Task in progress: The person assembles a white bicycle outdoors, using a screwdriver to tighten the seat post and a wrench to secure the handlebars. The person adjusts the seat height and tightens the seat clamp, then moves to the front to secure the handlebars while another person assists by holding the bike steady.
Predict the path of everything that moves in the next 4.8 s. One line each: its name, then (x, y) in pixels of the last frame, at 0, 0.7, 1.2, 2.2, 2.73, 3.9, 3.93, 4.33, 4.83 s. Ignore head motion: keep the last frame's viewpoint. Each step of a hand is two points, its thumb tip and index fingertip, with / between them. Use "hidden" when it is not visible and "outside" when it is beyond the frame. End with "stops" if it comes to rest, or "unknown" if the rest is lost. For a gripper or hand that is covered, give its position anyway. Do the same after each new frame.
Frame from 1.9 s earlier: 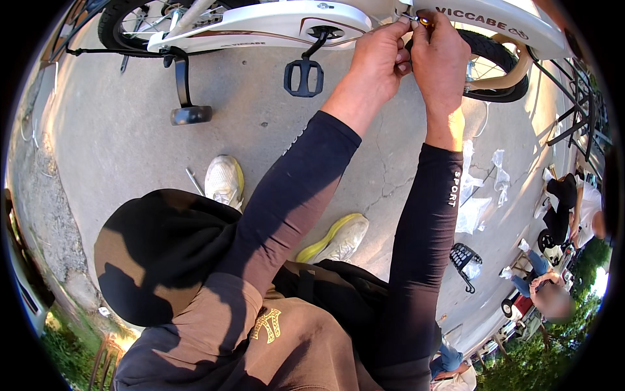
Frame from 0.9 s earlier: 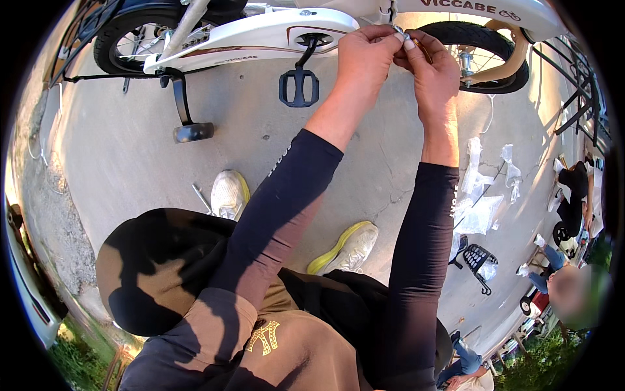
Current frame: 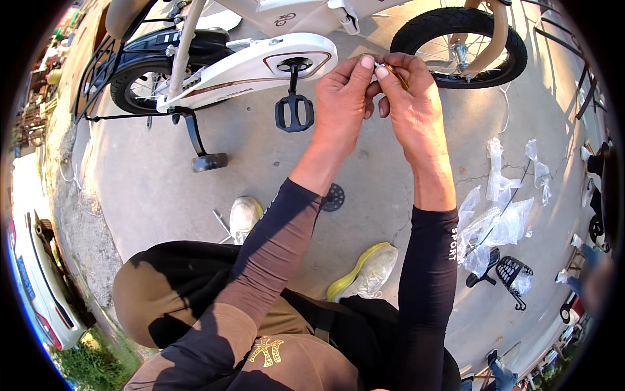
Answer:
orange quick-release lever with bolt: (394, 75) (379, 60) (388, 40) (385, 31) (376, 27) (377, 24) (378, 24) (383, 21) (383, 21)
left hand: (369, 56)/(383, 65) (351, 35)/(366, 47) (360, 26)/(377, 40) (362, 25)/(379, 29) (360, 25)/(369, 34) (359, 22)/(367, 35) (360, 23)/(367, 36) (364, 22)/(370, 33) (366, 21)/(371, 31)
right hand: (382, 67)/(384, 61) (387, 69)/(388, 48) (382, 43)/(396, 38) (379, 35)/(385, 26) (375, 33)/(375, 22) (380, 18)/(382, 24) (382, 18)/(383, 26) (387, 14)/(386, 24) (393, 16)/(398, 13)

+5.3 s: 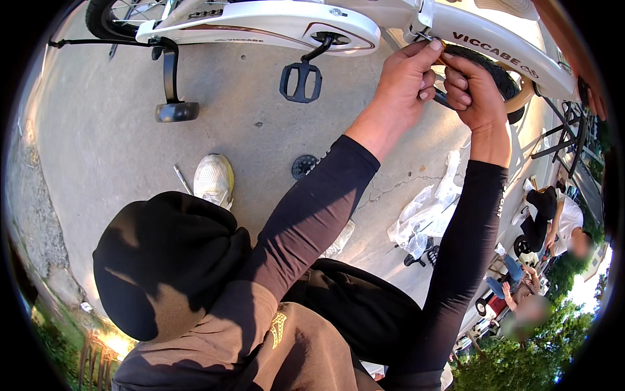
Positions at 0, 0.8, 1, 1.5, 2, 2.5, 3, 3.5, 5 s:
right hand: (448, 53)/(441, 57) (440, 50)/(438, 45) (438, 54)/(437, 49) (454, 46)/(441, 57) (448, 53)/(446, 50) (443, 57)/(437, 56) (446, 59)/(458, 43) (441, 59)/(443, 48) (449, 47)/(435, 49)

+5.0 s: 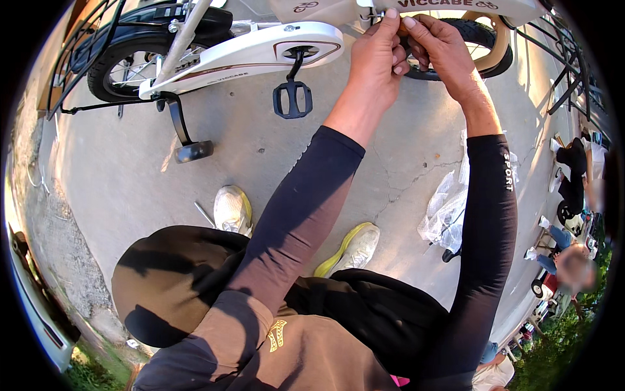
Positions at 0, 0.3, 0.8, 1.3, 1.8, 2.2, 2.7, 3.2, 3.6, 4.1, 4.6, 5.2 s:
left hand: (393, 13)/(404, 28) (402, 9)/(410, 21) (397, 14)/(403, 26) (386, 8)/(403, 23) (396, 10)/(405, 22) (396, 6)/(404, 16) (394, 9)/(403, 26) (399, 6)/(406, 23) (401, 7)/(408, 21) (401, 9)/(413, 29) (406, 13)/(414, 26) (403, 15)/(410, 29)
right hand: (410, 22)/(400, 29) (413, 18)/(405, 20) (413, 25)/(404, 31) (410, 14)/(404, 31) (411, 25)/(415, 25) (407, 26)/(407, 22) (409, 20)/(402, 28) (413, 23)/(415, 23) (409, 25)/(406, 22) (426, 18)/(413, 32) (414, 21)/(419, 30) (407, 34)/(404, 36)

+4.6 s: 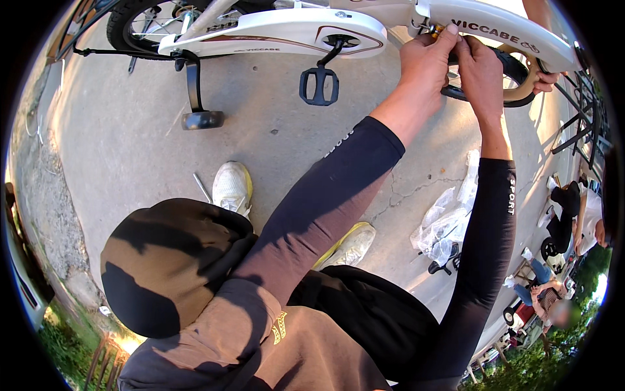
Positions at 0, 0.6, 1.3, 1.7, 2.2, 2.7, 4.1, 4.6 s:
orange quick-release lever with bolt: (440, 31) (438, 30) (441, 29) (438, 32) (445, 45) (451, 34) (440, 28) (442, 27)
left hand: (450, 29)/(453, 42) (447, 30)/(449, 44) (444, 22)/(450, 36) (448, 30)/(451, 44) (442, 25)/(447, 41) (444, 23)/(448, 35) (399, 80)/(406, 75) (383, 61)/(391, 59)
right hand: (454, 37)/(455, 46) (445, 48)/(441, 49) (452, 38)/(448, 33) (451, 40)/(442, 49) (455, 38)/(445, 46) (455, 41)/(457, 31) (457, 31)/(443, 36) (450, 33)/(454, 30)

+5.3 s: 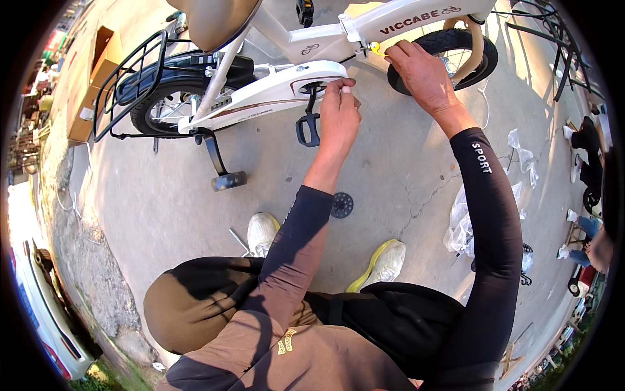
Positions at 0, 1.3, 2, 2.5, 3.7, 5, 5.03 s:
orange quick-release lever with bolt: (379, 49) (373, 47) (370, 50) (370, 50) (383, 41) (380, 36) (387, 36)
left hand: (347, 88)/(355, 86) (341, 29)/(330, 18) (337, 28)/(323, 32) (339, 29)/(326, 31) (344, 71)/(347, 64) (353, 58)/(359, 56) (355, 60)/(361, 58)
right hand: (388, 60)/(391, 50) (385, 41)/(367, 48) (373, 47)/(355, 43) (373, 48)/(355, 43) (391, 37)/(388, 43) (378, 41)/(395, 38) (379, 41)/(397, 37)

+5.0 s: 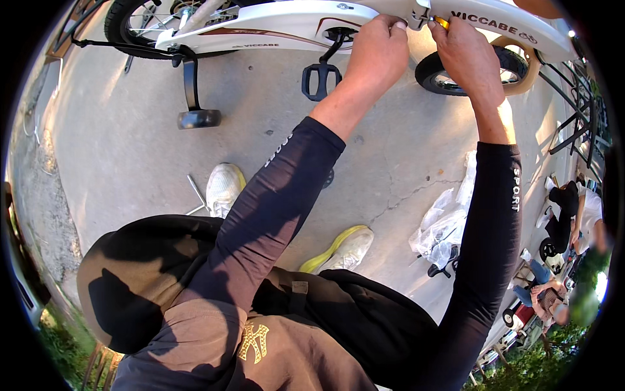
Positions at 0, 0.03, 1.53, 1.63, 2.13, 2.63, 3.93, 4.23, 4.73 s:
orange quick-release lever with bolt: (441, 22) (450, 26) (442, 26) (441, 25) (438, 25) (437, 25) (434, 24) (437, 24) (447, 34)
left hand: (406, 28)/(410, 30) (408, 31)/(411, 33) (404, 20)/(402, 20) (405, 20)/(404, 21) (410, 17)/(407, 18) (408, 18)/(405, 17) (403, 14)/(398, 15) (399, 17)/(396, 16) (381, 9)/(388, 5)
right hand: (439, 26)/(455, 32) (440, 27)/(457, 33) (439, 30)/(448, 34) (435, 29)/(445, 35) (435, 27)/(442, 30) (431, 26)/(439, 28) (434, 22)/(438, 22) (435, 24)/(437, 24) (461, 38)/(454, 34)

